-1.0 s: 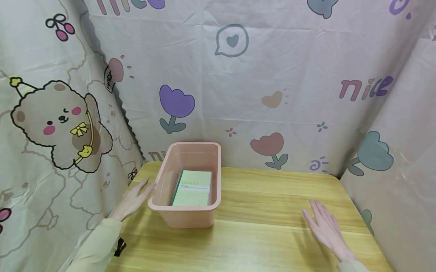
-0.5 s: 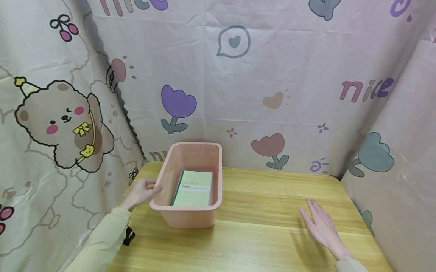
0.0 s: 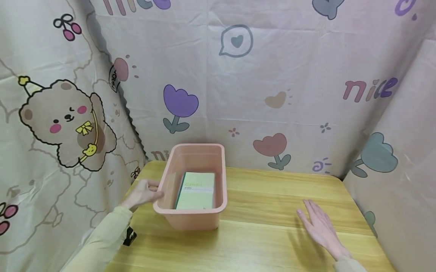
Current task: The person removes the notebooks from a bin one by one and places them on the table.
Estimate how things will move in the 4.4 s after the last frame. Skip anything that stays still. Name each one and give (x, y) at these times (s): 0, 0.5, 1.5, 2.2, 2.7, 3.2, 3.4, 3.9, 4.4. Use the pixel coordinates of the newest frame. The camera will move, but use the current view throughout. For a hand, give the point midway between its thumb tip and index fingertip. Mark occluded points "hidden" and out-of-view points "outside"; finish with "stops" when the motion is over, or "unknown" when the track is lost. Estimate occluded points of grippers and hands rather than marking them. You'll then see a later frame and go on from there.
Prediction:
pink plastic bin: (193, 187) (199, 195) (209, 207) (212, 209) (213, 211) stops
left hand: (156, 193) (161, 203) (169, 215) (171, 218) stops

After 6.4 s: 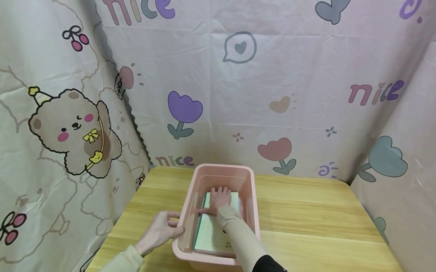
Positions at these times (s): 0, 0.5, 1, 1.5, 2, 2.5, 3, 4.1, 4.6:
green notebook: (218, 223) (217, 221) (220, 217) (224, 210) (227, 196) (241, 181) (280, 194) (287, 225) (285, 225)
right hand: (202, 204) (203, 199) (202, 196) (200, 188) (203, 172) (214, 155) (253, 167) (265, 202) (263, 204)

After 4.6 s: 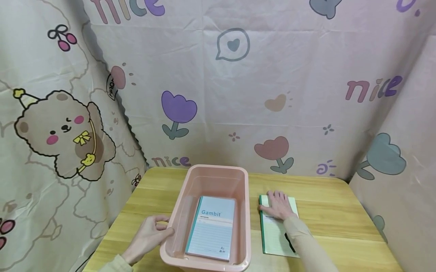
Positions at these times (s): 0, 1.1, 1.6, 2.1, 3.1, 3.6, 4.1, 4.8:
right hand: (260, 204) (258, 197) (259, 192) (255, 186) (213, 183) (195, 186) (193, 190) (193, 200)

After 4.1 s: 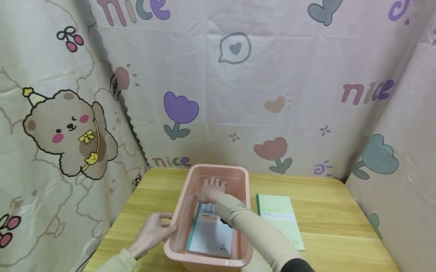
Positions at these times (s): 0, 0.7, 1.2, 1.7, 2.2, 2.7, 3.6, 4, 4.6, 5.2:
blue Gambit notebook: (211, 226) (211, 226) (211, 226) (211, 226) (211, 226) (211, 225) (211, 223) (211, 220) (215, 215) (217, 208)
right hand: (195, 189) (195, 199) (194, 205) (195, 208) (195, 207) (196, 207) (195, 205) (197, 198) (198, 196) (195, 189)

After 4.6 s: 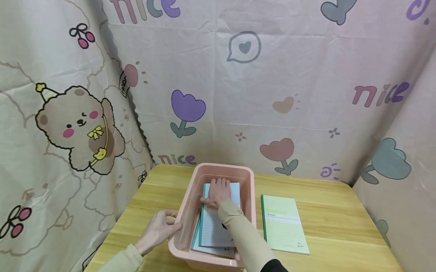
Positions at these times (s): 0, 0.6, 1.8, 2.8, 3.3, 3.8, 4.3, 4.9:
blue Gambit notebook: (220, 215) (222, 207) (248, 183) (328, 216) (332, 225) (328, 224) (324, 226) (326, 228)
right hand: (203, 194) (201, 188) (224, 156) (303, 192) (307, 201) (302, 201) (301, 197) (298, 196)

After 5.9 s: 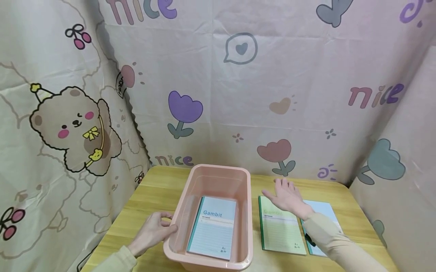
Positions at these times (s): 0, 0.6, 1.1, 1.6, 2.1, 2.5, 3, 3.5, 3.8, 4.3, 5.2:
right hand: (266, 188) (230, 182) (205, 185) (198, 188) (198, 194) (196, 205) (195, 210) (197, 208) (198, 209) (198, 208) (199, 204)

